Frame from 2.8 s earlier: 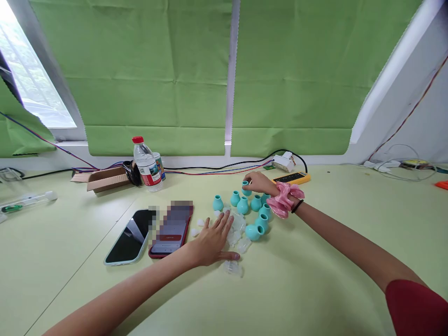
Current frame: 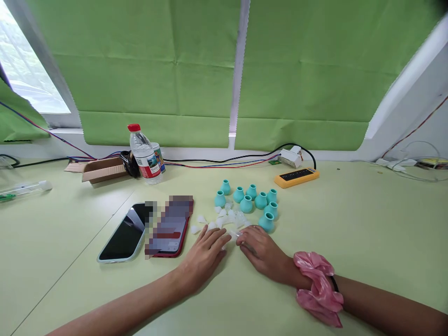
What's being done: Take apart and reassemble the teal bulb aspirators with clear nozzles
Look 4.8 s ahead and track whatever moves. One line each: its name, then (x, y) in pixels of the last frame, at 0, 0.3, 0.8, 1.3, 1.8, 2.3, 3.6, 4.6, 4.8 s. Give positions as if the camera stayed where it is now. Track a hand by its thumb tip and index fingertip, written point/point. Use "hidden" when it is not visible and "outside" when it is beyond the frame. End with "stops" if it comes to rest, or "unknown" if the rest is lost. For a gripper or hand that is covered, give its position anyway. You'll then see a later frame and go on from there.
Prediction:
clear plastic nozzle tube: (234, 236) (233, 239) (239, 237) (241, 240) (239, 241) (240, 243) (240, 243) (238, 247) (239, 247)
left hand: (223, 249)/(232, 238) (221, 247)/(229, 237) (226, 239)/(229, 240) (226, 239)/(228, 239) (230, 244)/(234, 238) (232, 247)/(239, 241) (230, 247)/(237, 240) (241, 249)/(244, 233) (239, 246)/(245, 236)
right hand: (244, 246)/(237, 246) (243, 246)/(237, 244) (244, 243)/(235, 238) (243, 244)/(237, 237) (241, 248)/(236, 237) (240, 251)/(237, 237) (239, 249)/(235, 238) (243, 256)/(241, 247) (243, 257)/(242, 241)

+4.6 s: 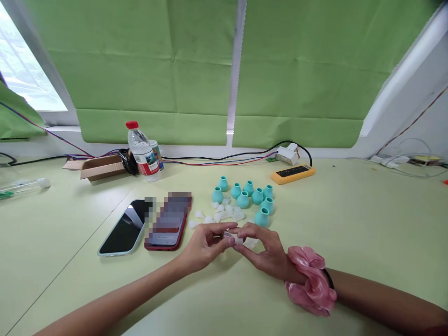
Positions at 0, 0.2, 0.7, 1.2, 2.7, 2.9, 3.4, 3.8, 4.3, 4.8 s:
teal rubber bulb: (262, 217) (262, 217) (262, 217) (255, 225) (252, 234) (253, 228) (250, 234) (250, 230) (248, 237) (251, 237)
clear plastic nozzle tube: (233, 238) (233, 238) (228, 228) (229, 230) (234, 222) (237, 216) (236, 226) (232, 227) stops
translucent white nozzle tip: hidden hidden (191, 223) hidden hidden hidden hidden (213, 217) (221, 224) (222, 222)
left hand: (235, 239)/(239, 225) (234, 236)/(240, 228) (225, 227)/(229, 222) (229, 235)/(231, 225) (217, 220)/(223, 212) (210, 227)/(214, 223) (195, 225)/(195, 228) (214, 219)/(215, 216) (218, 224)/(218, 218) (220, 221)/(221, 216)
right hand: (238, 246)/(236, 238) (237, 247)/(237, 232) (261, 221)/(263, 210) (252, 232)/(249, 219) (238, 224)/(231, 232) (242, 219)/(236, 224) (239, 234)/(236, 235) (235, 237)/(234, 234) (236, 239)/(232, 228) (234, 236)/(239, 242)

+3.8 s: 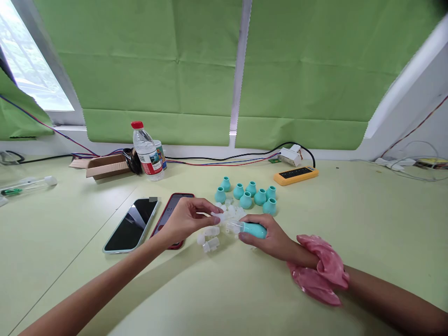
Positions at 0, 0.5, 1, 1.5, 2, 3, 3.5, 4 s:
teal rubber bulb: (255, 230) (254, 236) (257, 236) (262, 245) (263, 245) (297, 240) (314, 237) (314, 237)
clear plastic nozzle tube: (237, 227) (235, 228) (237, 227) (239, 230) (239, 230) (281, 205) (296, 196) (296, 196)
translucent white nozzle tip: (218, 217) (225, 223) (227, 221) (231, 222) (229, 222) (281, 199) (298, 191) hidden
left hand: (219, 219)/(220, 215) (223, 223)/(223, 218) (225, 220)/(226, 216) (225, 221)/(227, 218) (227, 224)/(232, 218) (200, 218)/(208, 220) (205, 218)/(216, 215) (227, 236)/(235, 228)
right hand: (240, 237)/(238, 234) (241, 238)/(236, 228) (239, 235)/(243, 241) (245, 228)/(240, 243) (243, 227)/(240, 244) unknown

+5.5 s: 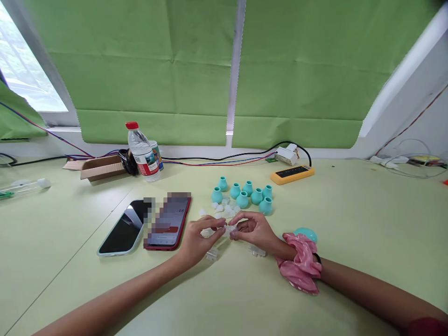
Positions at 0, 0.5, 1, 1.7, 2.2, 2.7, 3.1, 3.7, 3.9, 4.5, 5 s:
teal rubber bulb: (305, 235) (305, 235) (305, 235) (303, 235) (302, 235) (283, 197) stops
teal rubber bulb: (266, 206) (266, 206) (266, 206) (266, 206) (266, 206) (266, 206) (266, 206) (265, 206) (265, 207) (250, 233) (249, 228)
clear plastic nozzle tube: hidden hidden hidden hidden (291, 233) (287, 189) stops
translucent white nozzle tip: hidden hidden hidden hidden (281, 230) (291, 183) stops
clear plastic nozzle tube: (216, 231) (219, 233) (223, 231) (225, 237) (226, 228) (222, 230) (221, 229) (218, 220) (218, 220) (218, 218) (226, 225)
left hand: (224, 229)/(229, 224) (226, 234)/(233, 229) (229, 233)/(232, 230) (230, 231)/(230, 234) (225, 221)/(230, 219) (224, 222)/(229, 223) (225, 222)/(228, 221) (221, 221)/(226, 214) (224, 222)/(226, 219) (224, 218)/(225, 214) (226, 228)/(225, 218)
right hand: (232, 237)/(232, 227) (231, 235)/(233, 226) (231, 241)/(233, 231) (250, 242)/(242, 220) (301, 236)/(293, 232) (284, 194)/(286, 190) (282, 194)/(287, 192) (264, 210)/(270, 205) (266, 209)/(271, 206) (247, 240)/(245, 226) (240, 229)/(238, 221)

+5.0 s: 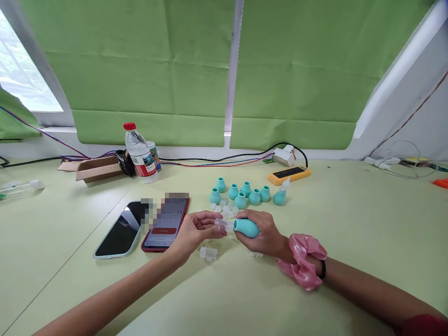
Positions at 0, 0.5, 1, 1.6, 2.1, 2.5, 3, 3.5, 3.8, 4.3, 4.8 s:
teal rubber bulb: (247, 228) (243, 235) (243, 235) (248, 224) (247, 219) (251, 228) (250, 243) (259, 240) (262, 243) (282, 208) (279, 206)
clear plastic nozzle tube: (224, 226) (225, 230) (226, 238) (237, 205) (233, 215) (233, 223) (233, 240) (239, 234) (242, 226) (283, 195) (282, 196)
translucent white nozzle tip: hidden hidden hidden hidden (219, 214) (221, 221) (222, 237) (225, 233) (232, 215) (284, 189) (284, 190)
left hand: (225, 228)/(224, 219) (227, 233)/(224, 226) (231, 243)/(231, 236) (219, 225)/(223, 218) (218, 218)/(221, 213) (223, 227)/(229, 218) (225, 244)/(228, 243) (229, 240)/(238, 230) (230, 226)/(237, 204) (214, 218)/(217, 211) (222, 220)/(226, 211)
right hand: (238, 229)/(236, 221) (239, 234)/(233, 228) (233, 252)/(233, 244) (238, 212)/(238, 224) (235, 223)/(234, 223) (239, 232)/(236, 230) (239, 248)/(236, 240) (240, 242)/(239, 246) (247, 235)/(248, 240) (282, 200)/(282, 199) (279, 194)/(279, 185)

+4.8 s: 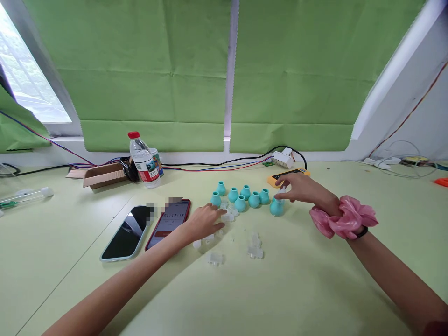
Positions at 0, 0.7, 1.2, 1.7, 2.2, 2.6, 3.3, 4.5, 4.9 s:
clear plastic nozzle tube: hidden (229, 222) (229, 226) (232, 232) (233, 233) (233, 234) (234, 233) (230, 229) (232, 227)
left hand: (222, 222)/(226, 214) (223, 224)/(229, 222) (225, 230)/(233, 224) (226, 232)/(234, 231) (226, 232)/(235, 233) (226, 232)/(234, 235) (227, 233)/(234, 236) (223, 230)/(234, 228) (224, 227)/(232, 225)
right hand: (276, 196)/(277, 187) (246, 228)/(242, 230) (238, 230)/(235, 227) (239, 224)/(236, 227) (238, 228)/(234, 225) (237, 230)/(233, 225) (234, 227)/(234, 233) (235, 237)/(231, 232) unknown

